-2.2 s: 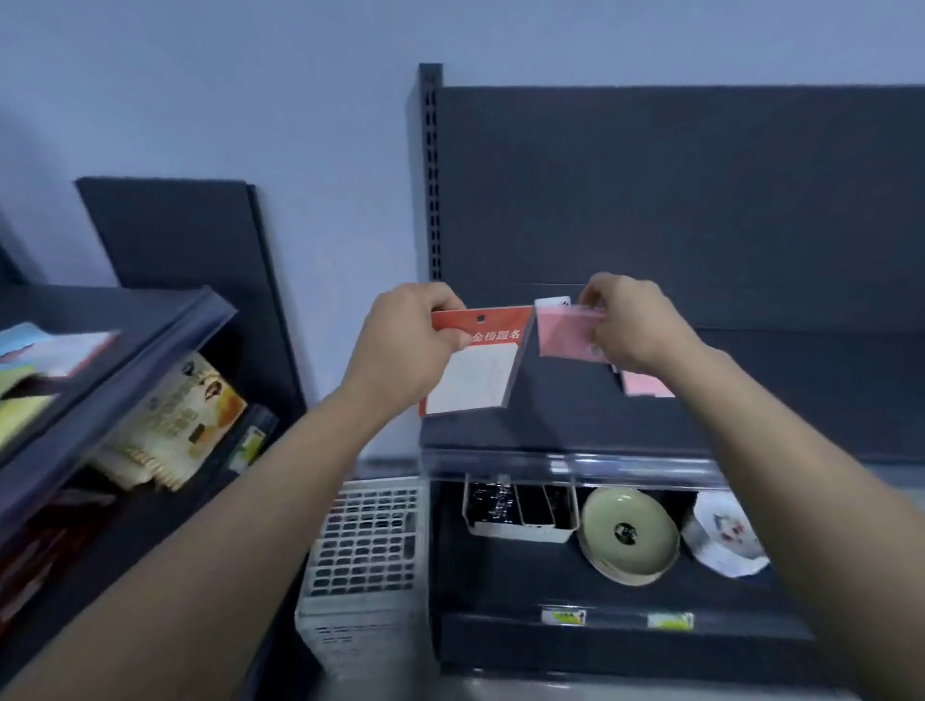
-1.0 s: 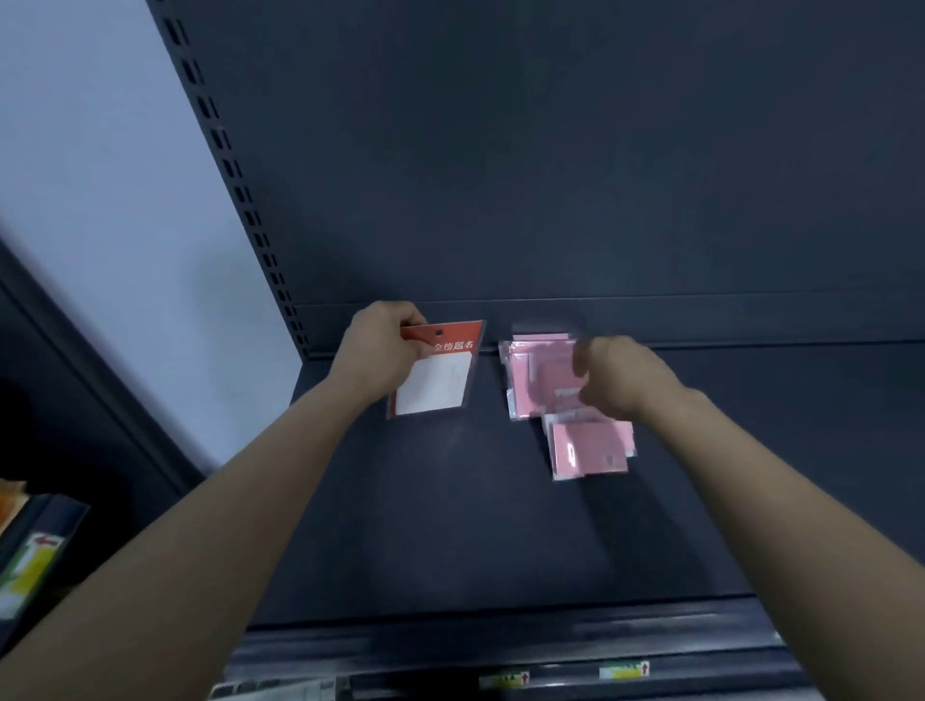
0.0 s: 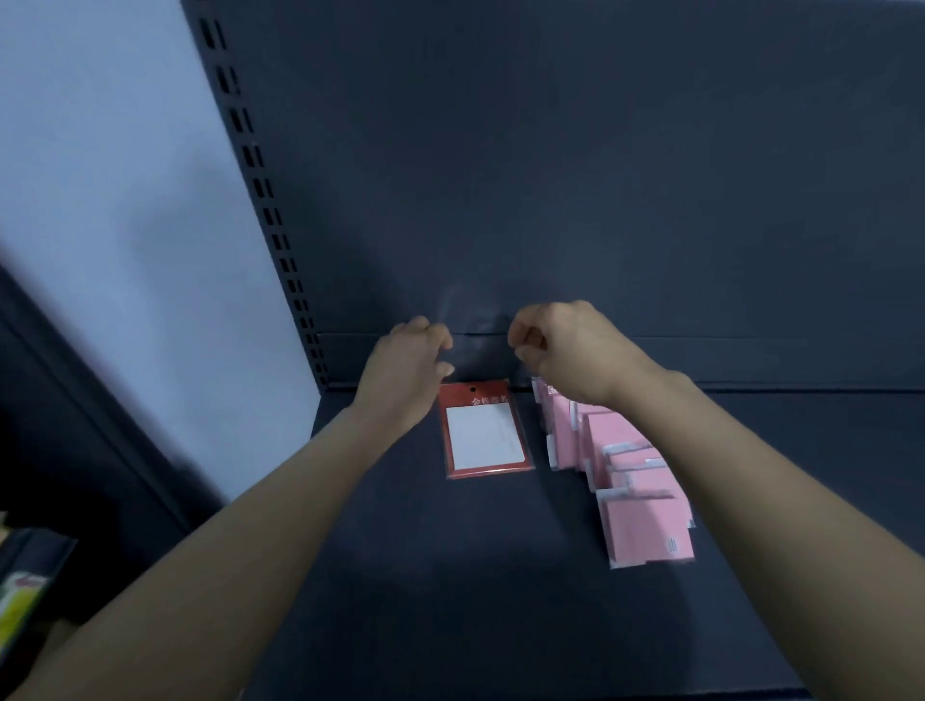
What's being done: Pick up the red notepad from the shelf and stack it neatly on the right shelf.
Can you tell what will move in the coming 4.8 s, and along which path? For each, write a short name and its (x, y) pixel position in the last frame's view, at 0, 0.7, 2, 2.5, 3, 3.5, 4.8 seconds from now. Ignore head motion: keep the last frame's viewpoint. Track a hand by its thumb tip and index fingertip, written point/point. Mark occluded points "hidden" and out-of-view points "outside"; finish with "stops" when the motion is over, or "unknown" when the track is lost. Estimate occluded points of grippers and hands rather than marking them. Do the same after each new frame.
red notepad: hidden outside outside outside hidden hidden (492, 454)
left hand: (449, 359)/(447, 339) outside unknown
right hand: (529, 341)/(513, 345) outside outside outside unknown

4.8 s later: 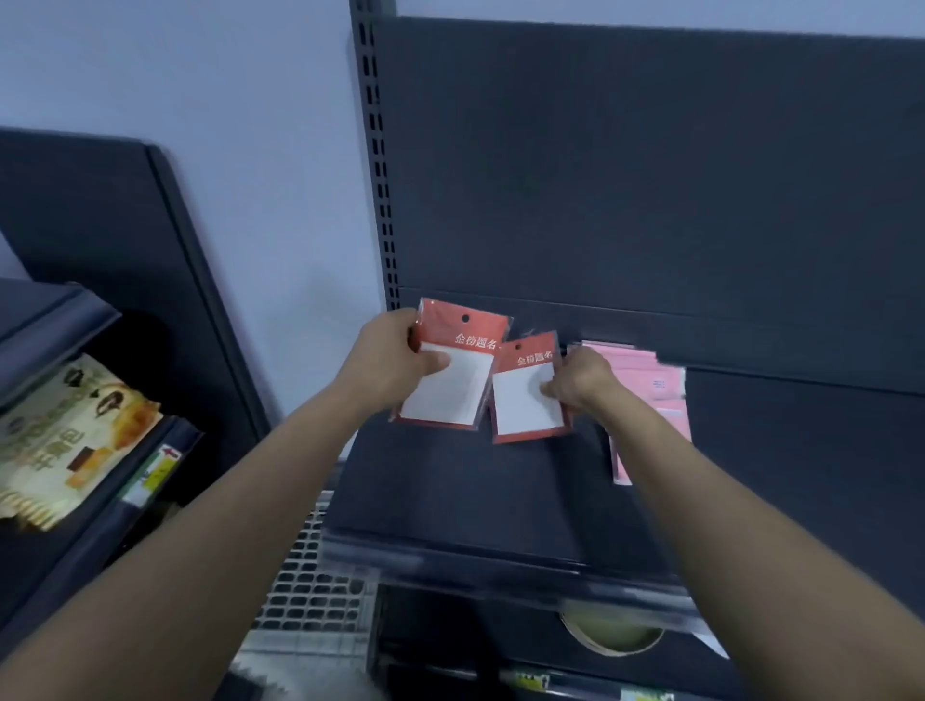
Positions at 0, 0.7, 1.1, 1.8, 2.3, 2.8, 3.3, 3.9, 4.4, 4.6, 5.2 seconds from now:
red notepad: (451, 366) (526, 409) (505, 391) stops
red notepad: (526, 387) (533, 362) hidden hidden hidden hidden hidden hidden hidden hidden hidden
red notepad: outside outside outside outside outside outside outside outside outside outside (14, 326)
red notepad: outside outside outside outside outside outside outside outside outside outside (305, 298)
left hand: (445, 353)/(441, 338) (518, 393)/(503, 392) (458, 348)/(450, 345) outside outside outside outside outside outside outside (91, 286)/(123, 205)
right hand: (542, 385)/(552, 383) (571, 325)/(570, 331) (503, 298)/(503, 301) outside outside outside outside outside outside outside (341, 267)/(328, 196)

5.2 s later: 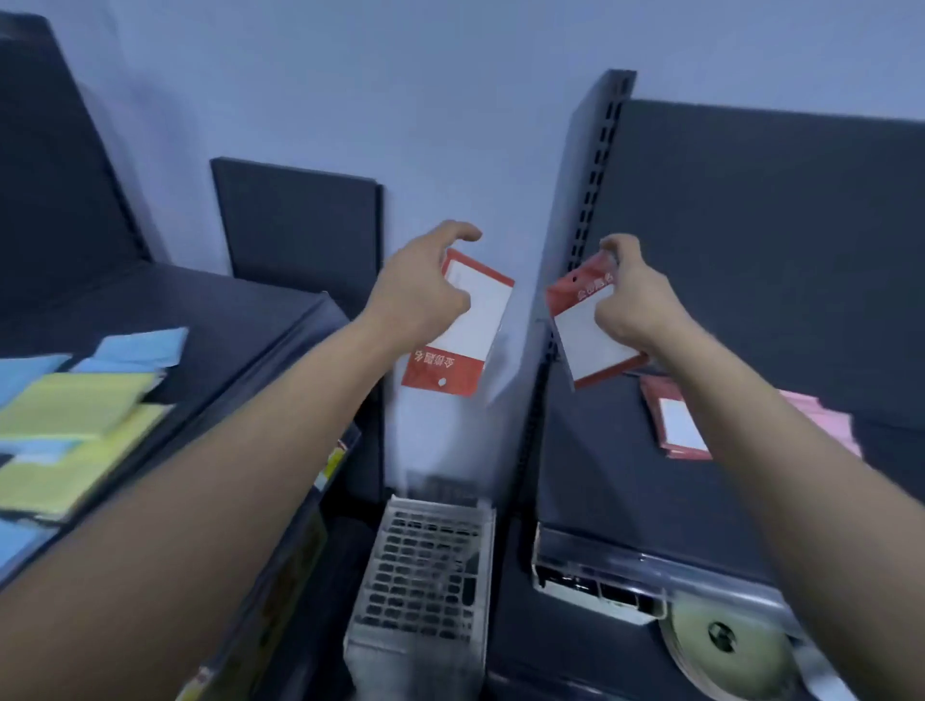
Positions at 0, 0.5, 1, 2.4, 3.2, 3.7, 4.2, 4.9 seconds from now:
red notepad: (460, 324) (700, 371) (706, 390) (765, 482) hidden hidden hidden hidden
red notepad: (596, 321) (718, 432) (705, 442) hidden hidden hidden hidden hidden
left hand: (453, 297)/(481, 239) (650, 349)/(653, 338) (660, 395)/(627, 335) (504, 295)/(487, 275) unknown
right hand: (621, 298)/(604, 240) (745, 421)/(767, 382) (757, 401)/(759, 380) (560, 287)/(542, 270) outside outside unknown

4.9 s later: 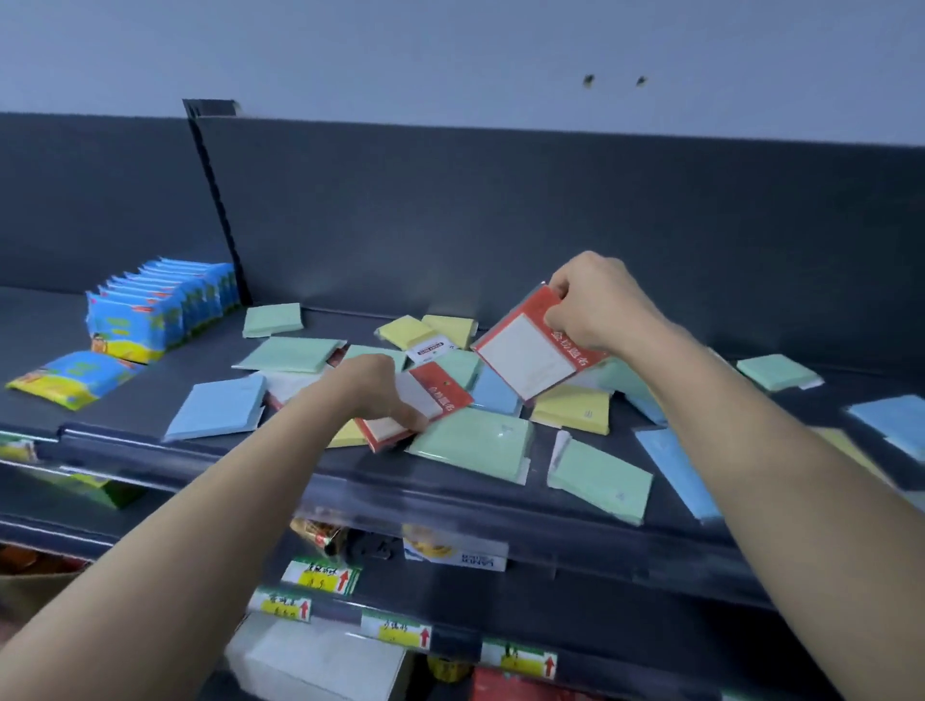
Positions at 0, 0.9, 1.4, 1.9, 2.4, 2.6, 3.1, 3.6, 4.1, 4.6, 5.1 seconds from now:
red notepad: (535, 344) (773, 422) hidden hidden hidden hidden hidden hidden hidden hidden hidden
red notepad: (415, 403) (571, 382) hidden hidden hidden hidden hidden hidden hidden hidden hidden
left hand: (428, 421)/(388, 389) (595, 382)/(611, 354) unknown
right hand: (574, 310)/(566, 319) (882, 441)/(857, 435) unknown

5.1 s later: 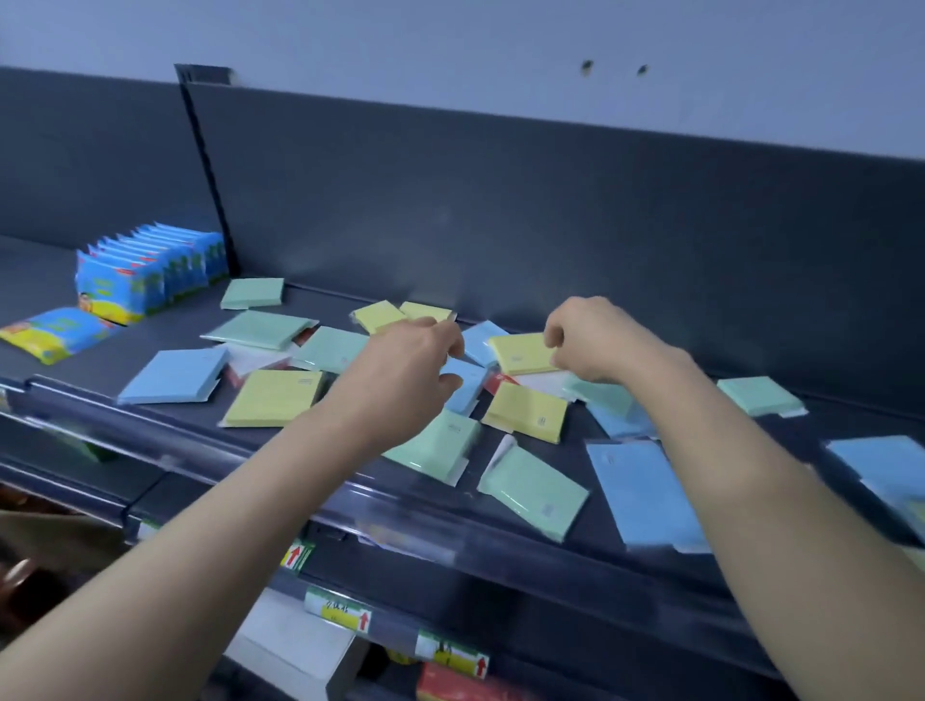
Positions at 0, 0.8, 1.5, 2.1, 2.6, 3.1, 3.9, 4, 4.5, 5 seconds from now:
red notepad: (535, 383) (535, 383) (546, 370) (498, 268) (355, 274) (354, 281) (397, 264) (422, 270) outside hidden
red notepad: (253, 358) (253, 358) (253, 358) (253, 358) (253, 358) (261, 345) (277, 267) (303, 260) (848, 554) hidden
left hand: (456, 368)/(456, 347) (488, 351)/(485, 337) (471, 351)/(470, 335) (450, 338)/(454, 322) (257, 359)/(245, 356) (289, 368)/(244, 349) (262, 258)/(261, 255) (287, 262)/(288, 256) (714, 480)/(759, 478) unknown
right hand: (576, 350)/(558, 349) (554, 388)/(569, 361) (553, 355)/(568, 346) (528, 234)/(507, 190) (387, 251)/(379, 237) (383, 263)/(385, 261) (429, 263)/(418, 258) (460, 280)/(445, 268) outside unknown

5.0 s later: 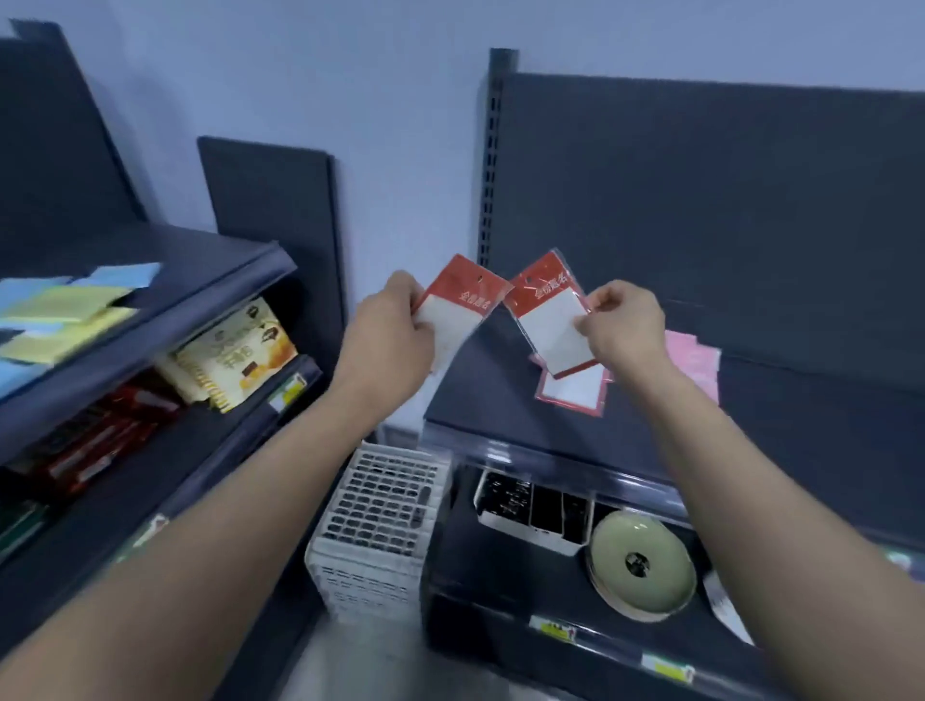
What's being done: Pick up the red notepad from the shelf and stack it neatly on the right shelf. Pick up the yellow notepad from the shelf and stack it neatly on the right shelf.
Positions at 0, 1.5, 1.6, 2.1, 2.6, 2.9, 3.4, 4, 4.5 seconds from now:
red notepad: (555, 314) (574, 331) (574, 331) hidden hidden hidden hidden hidden hidden
red notepad: (457, 309) (578, 361) (581, 366) (588, 348) hidden hidden hidden hidden hidden
yellow notepad: (65, 302) (65, 302) (65, 302) (65, 302) (65, 302) (65, 302) (65, 302) (45, 260) (6, 242)
yellow notepad: (65, 337) (65, 337) (65, 337) (65, 337) (65, 337) (65, 337) (65, 337) (77, 313) outside
left hand: (414, 317)/(419, 310) (569, 372)/(550, 362) (574, 372)/(550, 365) (504, 261)/(493, 252) (209, 250)/(196, 242) outside (12, 333)/outside (73, 337)/(22, 335) outside
right hand: (585, 322)/(581, 309) (635, 338)/(630, 343) (630, 323)/(625, 327) (535, 227)/(537, 226) (236, 211)/(247, 203) (38, 233)/(52, 228) (57, 309)/(94, 287) (93, 248)/(81, 231) (50, 220)/(37, 220)

